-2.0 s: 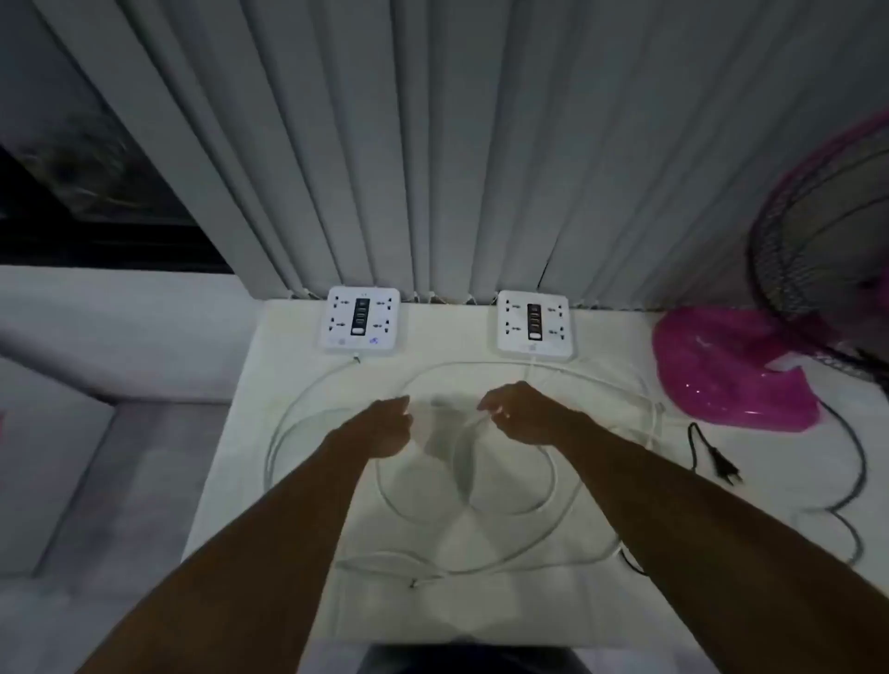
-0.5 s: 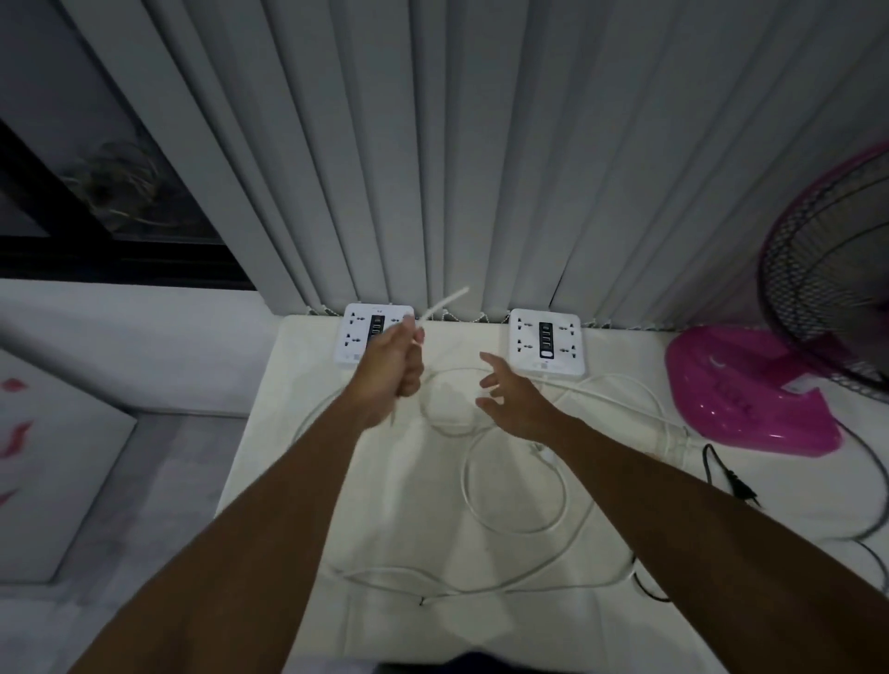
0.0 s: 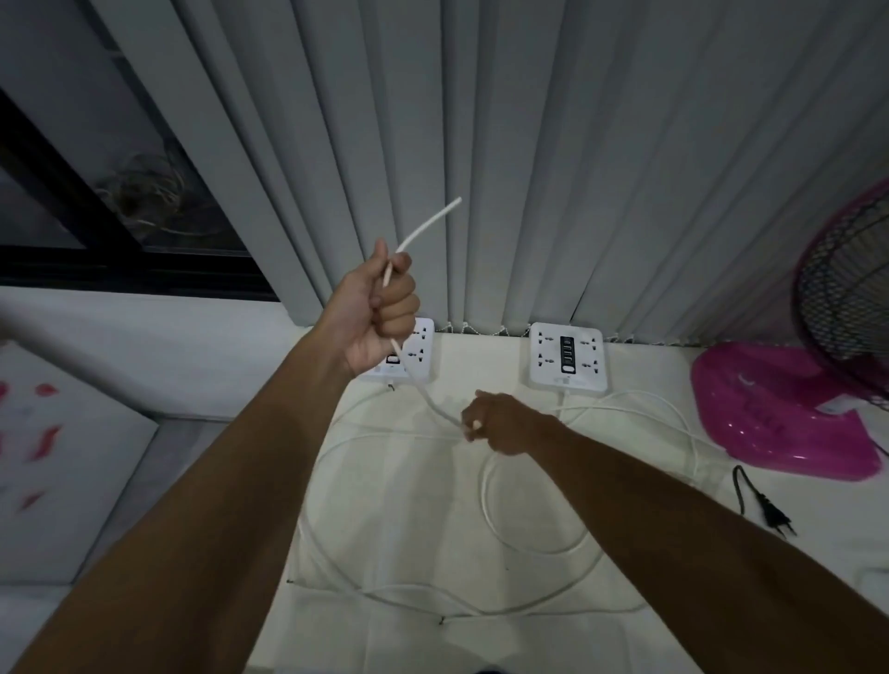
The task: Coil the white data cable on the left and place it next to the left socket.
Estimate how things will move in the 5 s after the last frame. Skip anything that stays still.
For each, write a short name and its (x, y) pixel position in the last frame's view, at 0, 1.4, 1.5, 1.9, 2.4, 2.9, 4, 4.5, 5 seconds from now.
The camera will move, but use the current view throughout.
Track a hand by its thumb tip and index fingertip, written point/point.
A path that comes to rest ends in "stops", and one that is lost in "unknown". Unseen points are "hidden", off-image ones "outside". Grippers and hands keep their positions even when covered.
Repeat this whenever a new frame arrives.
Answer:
white cable: (431, 403) (505, 388) (501, 390) (498, 402) (500, 382) (513, 364) (500, 389) (508, 385) (516, 375)
left hand: (393, 244)/(401, 267) (485, 322)/(500, 328) (482, 313)/(486, 317) (476, 328)/(482, 349) (475, 329)/(500, 337) (489, 297)/(497, 304) (503, 328)/(505, 358) (507, 312)/(518, 332) (501, 309)/(515, 334)
right hand: (491, 430)/(473, 429) (514, 414)/(512, 425) (555, 448)/(543, 447) (595, 375)/(615, 395) (512, 395)/(508, 403) (536, 432)/(545, 439) (562, 329)/(542, 338) (526, 376)/(525, 383) (516, 380)/(542, 331)

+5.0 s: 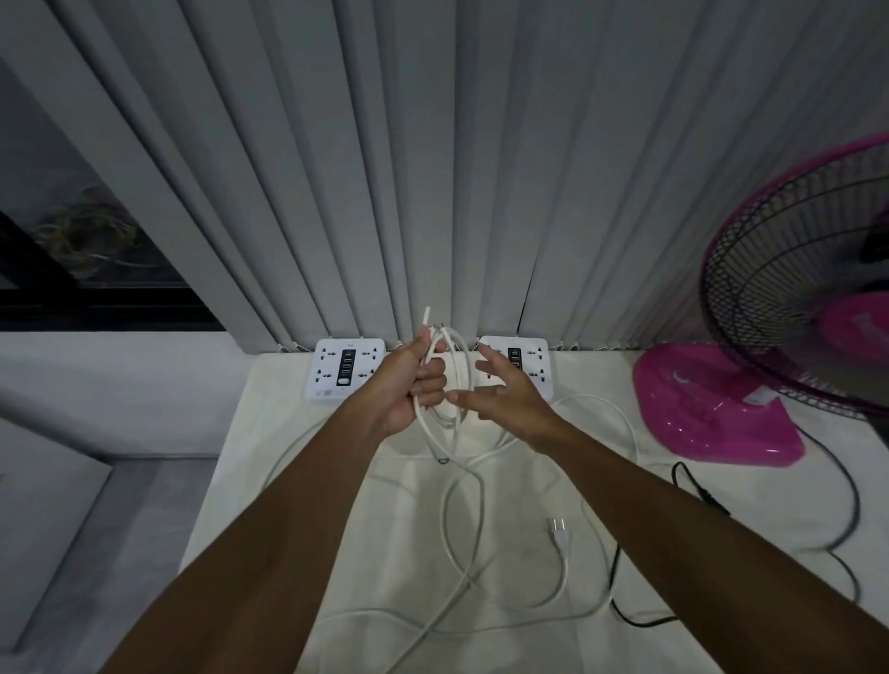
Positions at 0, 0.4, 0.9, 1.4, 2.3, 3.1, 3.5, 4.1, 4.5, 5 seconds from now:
white cable: (447, 389) (462, 391) (463, 379) (430, 320) (437, 376) (442, 360) (461, 365) (402, 319) (396, 353) (407, 372)
left hand: (429, 326)/(443, 350) (434, 346)/(443, 361) (437, 324)/(443, 344) (385, 275)/(401, 289) (430, 321)/(460, 351) (414, 310)/(420, 334) (426, 316)/(453, 332) (361, 266)/(371, 283) (396, 293)/(387, 325) (407, 325)/(388, 355)
right hand: (448, 395)/(476, 345) (494, 367)/(479, 365) (494, 362)/(473, 354) (463, 530)/(454, 523) (450, 365)/(447, 348) (491, 382)/(496, 388) (474, 362)/(464, 367) (472, 504)/(468, 500) (466, 401)/(476, 412) (474, 342)/(473, 352)

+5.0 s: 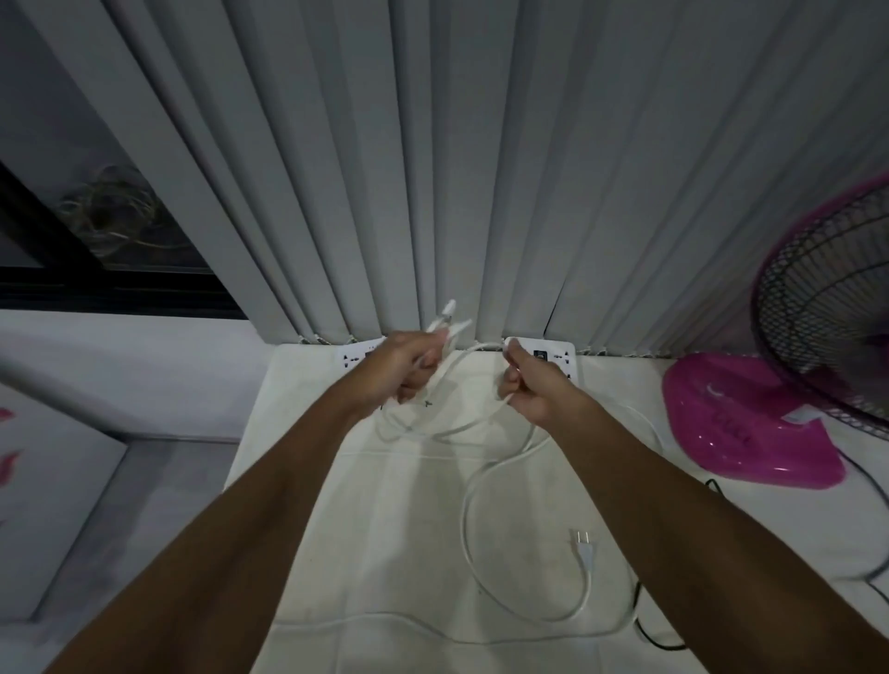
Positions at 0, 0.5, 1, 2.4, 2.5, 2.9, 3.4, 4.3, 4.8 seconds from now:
white cable: (438, 375) (459, 360) (441, 369) (415, 359) (414, 351) (429, 353) (429, 349) (438, 352) (467, 376)
white square power strip: (367, 361) (367, 361) (367, 361) (377, 357) (377, 358) (379, 361) (378, 361) (383, 371) (383, 371)
left hand: (443, 328)/(423, 359) (491, 370)/(505, 388) (487, 397)/(497, 415) (391, 395)/(382, 401) (391, 394)/(382, 402) (384, 405)/(378, 400) (399, 399)/(398, 380) (414, 402)/(411, 369) (440, 455)/(452, 428)
right hand: (505, 346)/(504, 356) (496, 350)/(500, 336) (479, 373)/(493, 356) (454, 360)/(455, 349) (423, 385)/(443, 362) (442, 403)/(435, 384) (433, 398)/(432, 369) (436, 412)/(434, 391) (546, 431)/(529, 419)

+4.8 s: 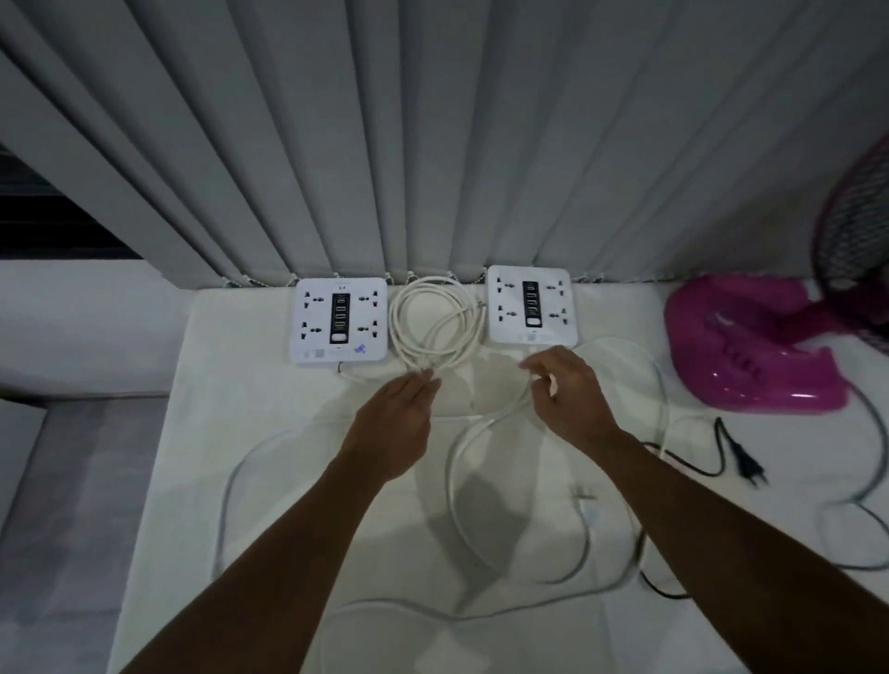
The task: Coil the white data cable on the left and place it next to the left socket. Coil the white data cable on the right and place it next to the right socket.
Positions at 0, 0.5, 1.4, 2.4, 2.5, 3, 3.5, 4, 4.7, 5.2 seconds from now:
white cable with plug: (507, 574) (514, 551) (438, 386) (471, 341) (471, 334) (485, 347) (469, 325) (446, 320) (449, 310) (454, 330)
left hand: (421, 421)/(433, 387) (449, 536)/(469, 491) (503, 270)/(545, 284) (491, 326)/(528, 338) (504, 317)/(545, 342) (509, 320)/(517, 348) (506, 316)/(526, 357) (472, 293)/(517, 309) (469, 278)/(470, 314) (503, 298)/(538, 337)
right hand: (546, 383)/(526, 369) (617, 510)/(582, 498) (512, 480)/(474, 452) (562, 414)/(544, 411) (550, 413)/(539, 416) (609, 405)/(604, 408) (634, 307)/(621, 326) (540, 422)/(521, 441) (605, 419)/(589, 432) (539, 384)/(525, 384)

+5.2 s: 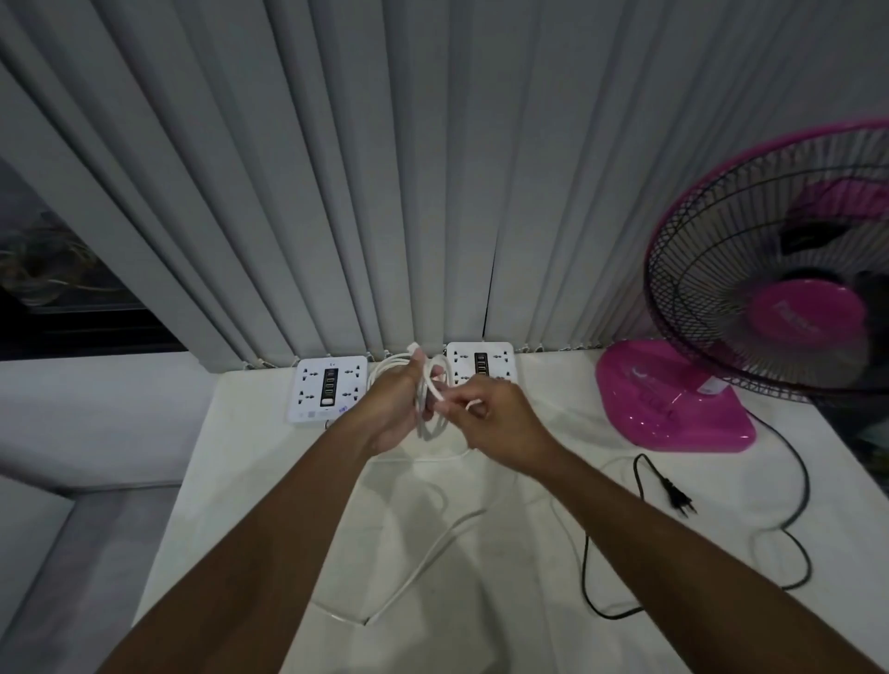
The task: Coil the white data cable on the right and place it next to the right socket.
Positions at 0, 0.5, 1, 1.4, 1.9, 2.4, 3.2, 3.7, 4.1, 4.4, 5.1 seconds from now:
white cable with plug: (431, 400) (445, 393) (433, 346) (440, 396) (435, 390) (452, 378) (443, 380) (463, 399) (515, 396) (533, 381) (553, 389)
left hand: (421, 350)/(446, 375) (433, 351)/(452, 359) (406, 302)/(407, 307) (432, 365)/(440, 394) (431, 347)/(444, 361) (446, 333)/(460, 354) (441, 353)/(439, 383) (449, 364)/(470, 369) (482, 366)/(514, 369) (490, 352)/(509, 395) (520, 356)/(532, 378)
right hand: (441, 402)/(431, 402) (461, 407)/(456, 441) (477, 508)/(479, 518) (515, 376)/(519, 382) (457, 419)/(453, 382) (462, 417)/(460, 445) (525, 390)/(518, 404) (478, 402)/(482, 386) (526, 414)/(527, 406) (547, 392)/(555, 404) (555, 377)/(573, 367)

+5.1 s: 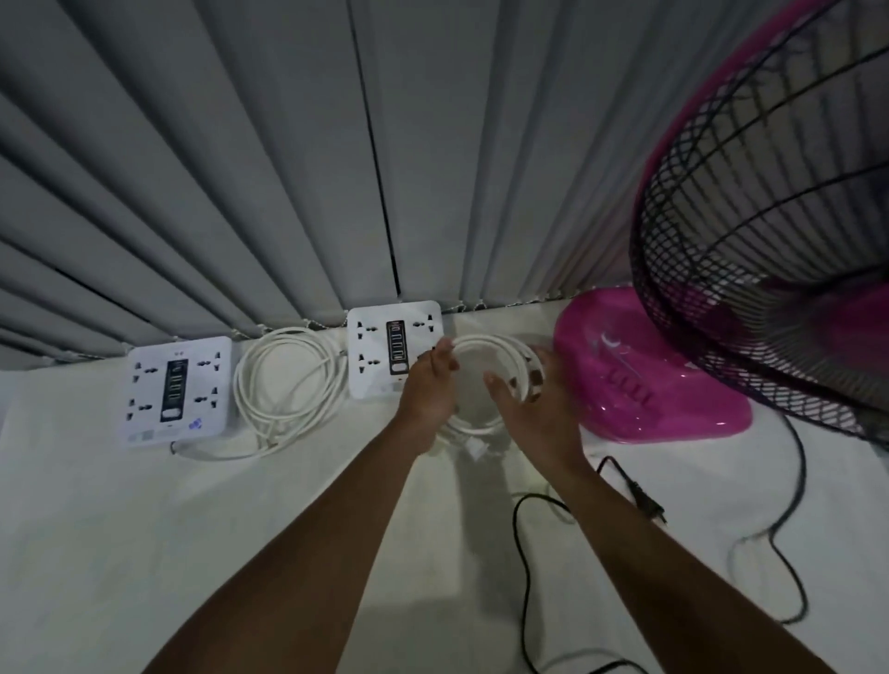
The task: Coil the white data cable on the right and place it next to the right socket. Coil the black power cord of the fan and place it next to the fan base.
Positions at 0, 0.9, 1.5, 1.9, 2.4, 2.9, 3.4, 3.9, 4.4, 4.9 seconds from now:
white cable with plug: (489, 382) (487, 361) (485, 346) (495, 347) stops
black fan power cord: (528, 577) (528, 577) (528, 577) (528, 577) (583, 628) (610, 637) (545, 605) (618, 580) (619, 583) (598, 482)
left hand: (442, 335)/(463, 361) (425, 386)/(433, 367) (431, 408)/(431, 372) (438, 412)/(433, 377) (477, 518)/(481, 483) (617, 443)/(651, 472) (536, 424)/(567, 418) (554, 455)/(576, 486) (539, 435)/(558, 424) (572, 483)/(605, 508)
right hand: (490, 370)/(518, 347) (504, 327)/(523, 307) (461, 377)/(509, 314) (539, 411)/(538, 381) (635, 527)/(637, 516) (630, 552)/(648, 519) (577, 515)/(572, 520) (593, 472)/(611, 510) (565, 506)/(541, 488) (611, 415)/(613, 452)

